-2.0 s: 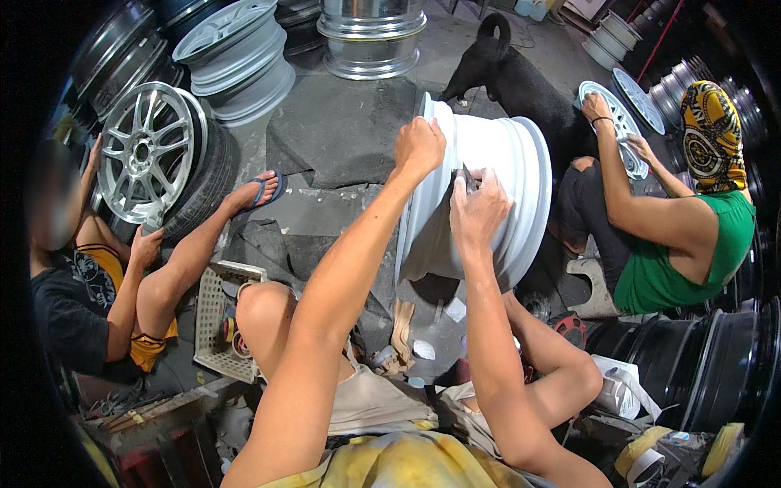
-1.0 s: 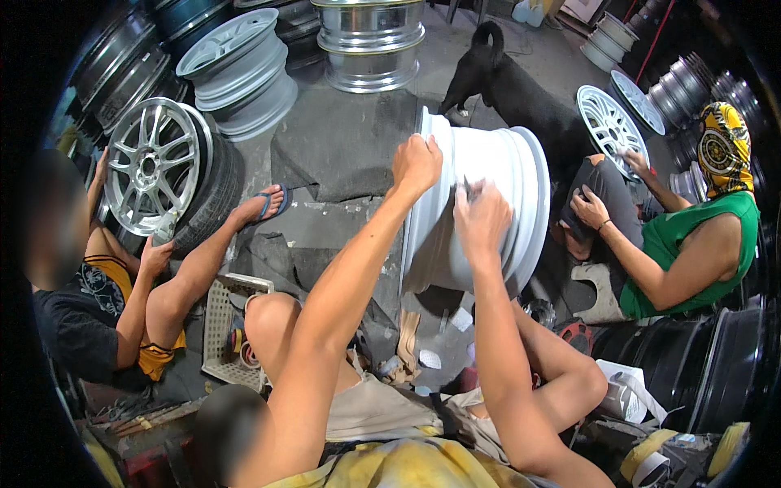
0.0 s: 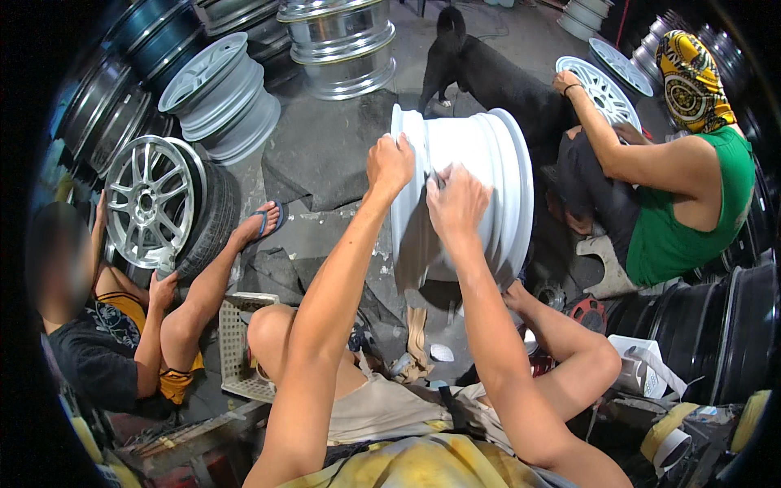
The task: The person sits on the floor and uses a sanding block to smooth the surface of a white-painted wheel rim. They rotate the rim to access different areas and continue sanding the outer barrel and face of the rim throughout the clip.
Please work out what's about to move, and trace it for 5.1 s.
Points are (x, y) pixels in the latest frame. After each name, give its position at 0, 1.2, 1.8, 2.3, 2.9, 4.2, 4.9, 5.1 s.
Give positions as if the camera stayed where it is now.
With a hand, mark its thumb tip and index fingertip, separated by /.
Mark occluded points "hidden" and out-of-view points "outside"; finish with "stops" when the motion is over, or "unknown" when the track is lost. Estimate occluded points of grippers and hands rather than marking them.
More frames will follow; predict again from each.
dark gray sandpaper piece: (439, 181) (446, 233) (446, 321) (456, 319) (460, 316) hidden hidden hidden
pale purple sandpaper piece: (442, 353) (442, 353) (442, 353) (442, 353) (428, 344) (440, 181) (507, 197) (505, 220)
left hand: (404, 135)/(397, 147) (403, 138)/(397, 152) (405, 142)/(399, 158) (427, 146)/(389, 123) (407, 202)/(394, 208) (390, 158)/(386, 175) (394, 198)/(392, 210) (410, 206)/(390, 208)
right hand: (435, 182)/(444, 180) (438, 228)/(449, 231) (440, 317)/(449, 316) (459, 326)/(468, 323) (432, 350)/(432, 347) (425, 187)/(425, 179) (478, 207)/(484, 202) (471, 215)/(476, 219)

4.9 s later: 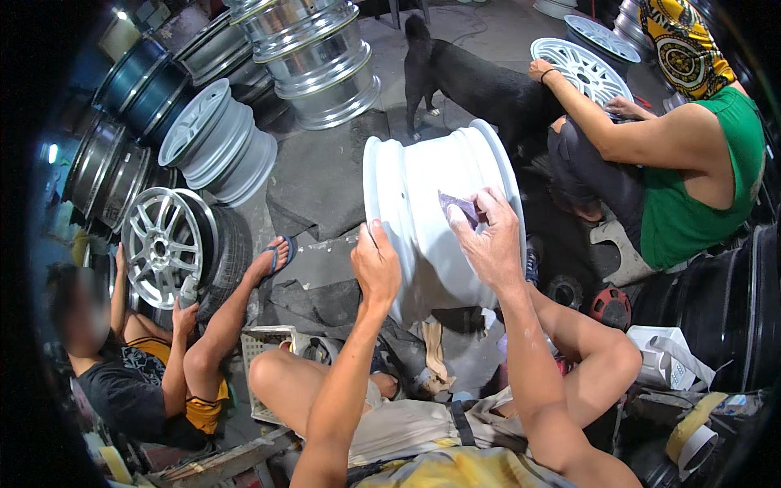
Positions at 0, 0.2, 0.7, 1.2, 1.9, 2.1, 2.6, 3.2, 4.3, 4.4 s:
white-painted wheel rim: (443, 220) (445, 224) (450, 238) (453, 243) (452, 246) (452, 246) (453, 255) (445, 251) (442, 232) (442, 232)
pale purple sandpaper piece: (459, 209) (460, 233) (446, 268) (425, 259) (419, 359) (429, 369) hidden hidden hidden hidden
left hand: (377, 221)/(380, 232) (393, 227)/(377, 230) (417, 247)/(365, 206) (377, 215)/(379, 232) (404, 221)/(389, 217) (406, 223)/(386, 211) (397, 244)/(394, 247) (360, 232)/(370, 251) (407, 269)/(411, 275) (408, 269)/(411, 275)
right hand: (457, 217)/(463, 211) (450, 227)/(458, 230) (438, 265)/(442, 258) (423, 258)/(424, 253) (419, 357)/(419, 352) (430, 372)/(431, 365) (455, 378)/(457, 373) (471, 351)/(475, 352) (439, 273)/(441, 256) (442, 270)/(441, 256)

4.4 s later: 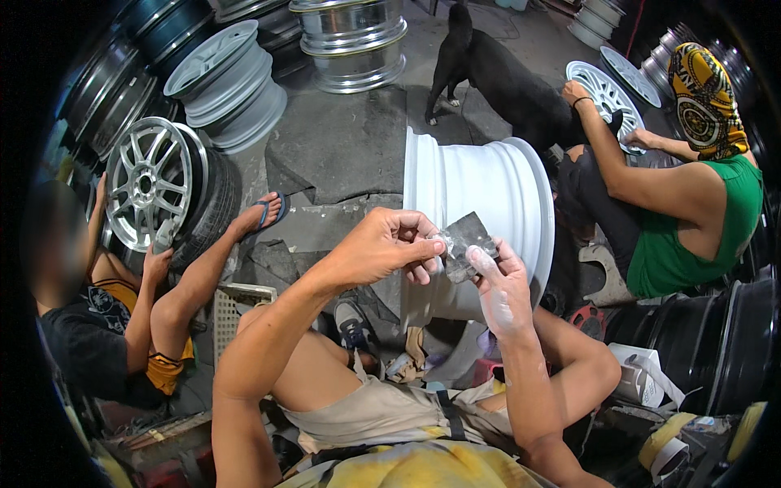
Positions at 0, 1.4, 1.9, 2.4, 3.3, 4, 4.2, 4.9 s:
white-painted wheel rim: (477, 213) (476, 225) stops
dark gray sandpaper piece: (465, 244) (466, 227) (459, 212) (458, 235) (458, 237) (452, 225) (451, 231) (457, 237)
left hand: (442, 243)/(440, 250) (416, 139)/(407, 156) (418, 147)/(409, 161) stops
right hand: (471, 251)/(470, 238) (452, 216)/(461, 222) (447, 207)/(458, 212) (446, 220)/(457, 227) (446, 217)/(458, 227) (441, 218)/(452, 220) (440, 216)/(449, 219) (445, 223)/(455, 230)

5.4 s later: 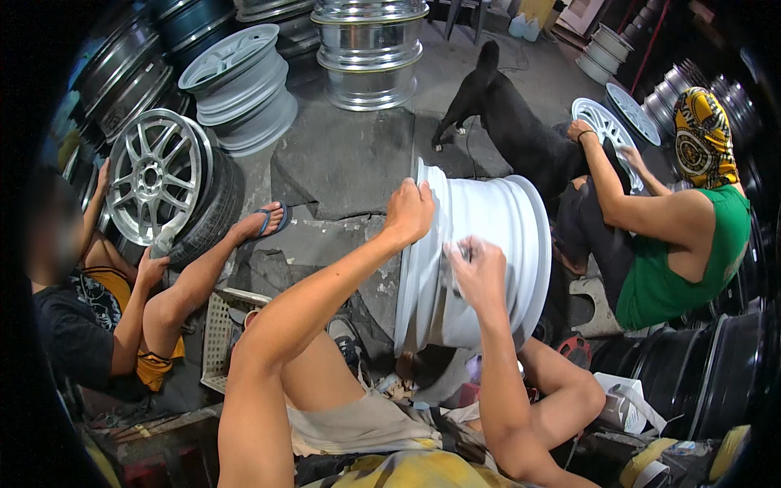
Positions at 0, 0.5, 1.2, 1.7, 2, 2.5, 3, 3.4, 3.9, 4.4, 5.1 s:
dark gray sandpaper piece: (460, 256) (462, 241) (462, 246) (462, 262) (459, 274) (450, 345) (474, 311) (483, 285) (481, 272) (470, 277) (458, 263)
left hand: (426, 180)/(417, 190) (428, 180)/(417, 189) (429, 181)/(418, 190) (426, 181)/(416, 191) (425, 181)/(415, 191) (434, 179)/(415, 186) (436, 277)/(403, 196) (461, 232)/(456, 220) (475, 269)/(467, 268) (461, 278)/(455, 275) (430, 171)/(409, 165)
right hand: (453, 244)/(461, 252) (452, 238)/(460, 243) (453, 240)/(461, 246) (451, 247)/(459, 253) (450, 256)/(458, 263) (441, 335)/(449, 340) (468, 302)/(478, 309) (496, 277)/(505, 282) (491, 272)/(484, 270) (466, 288)/(464, 284) (453, 259)/(463, 268)

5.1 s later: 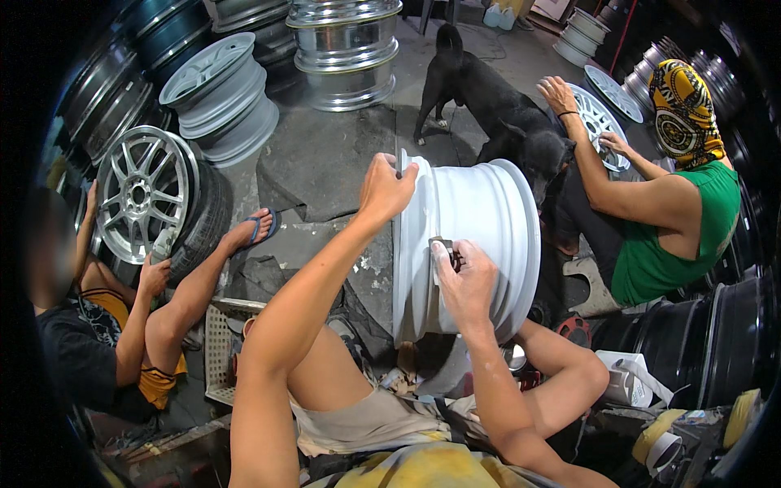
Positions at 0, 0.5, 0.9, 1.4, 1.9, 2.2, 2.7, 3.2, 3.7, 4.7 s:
dark gray sandpaper piece: (447, 251) (448, 235) (448, 230) (447, 228) (444, 241) (445, 238) (444, 244) (442, 227) (440, 256) (436, 292)
left hand: (411, 165)/(390, 161) (413, 171)/(399, 175) (413, 169)/(401, 173) (412, 170)/(401, 175) (411, 173)/(400, 177) (412, 173)/(400, 175) (412, 174)/(402, 178) (412, 172)/(401, 175) (409, 172)/(399, 176) (414, 162)/(394, 165)
right hand: (441, 248)/(453, 257) (439, 228)/(450, 244) (440, 226)/(451, 240) (440, 228)/(453, 240) (440, 230)/(455, 243) (440, 230)/(456, 240) (440, 227)/(454, 238) (441, 223)/(455, 232) (438, 238)/(450, 246) (433, 287)/(445, 292)

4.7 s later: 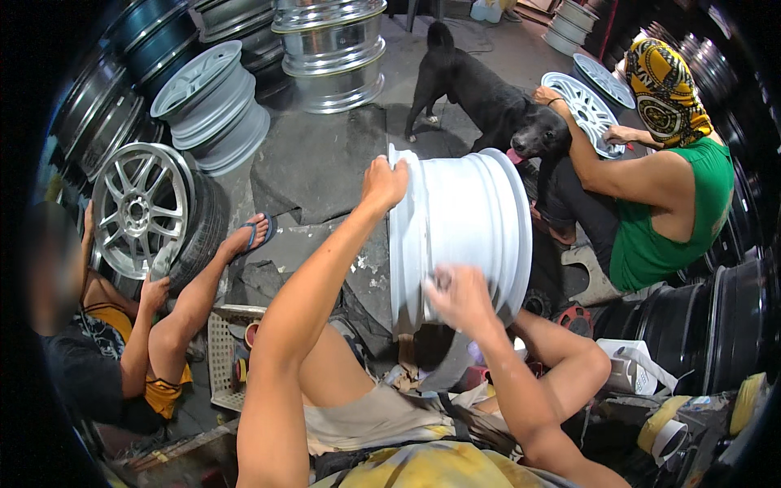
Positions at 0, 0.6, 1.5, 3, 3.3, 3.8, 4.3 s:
white-painted wheel rim: (461, 238) (460, 242) (463, 245) (464, 223) (454, 223) (453, 225) (452, 234)
dark gray sandpaper piece: (434, 288) hidden hidden (461, 349) stops
pale purple sandpaper piece: hidden hidden hidden (428, 140) (472, 207) (489, 217) (493, 212)
left hand: (407, 159)/(388, 164) (427, 182)/(388, 168) (410, 238)/(404, 245) (397, 177)/(401, 202) (390, 180)/(394, 202) (390, 176)/(391, 197) (395, 203)/(398, 224)
right hand: (430, 283)/(442, 287) (434, 369)/(437, 366) (428, 374)/(427, 368) (424, 141)/(430, 145) (474, 213)/(469, 198) (491, 221)/(492, 202) (499, 218)/(496, 205)

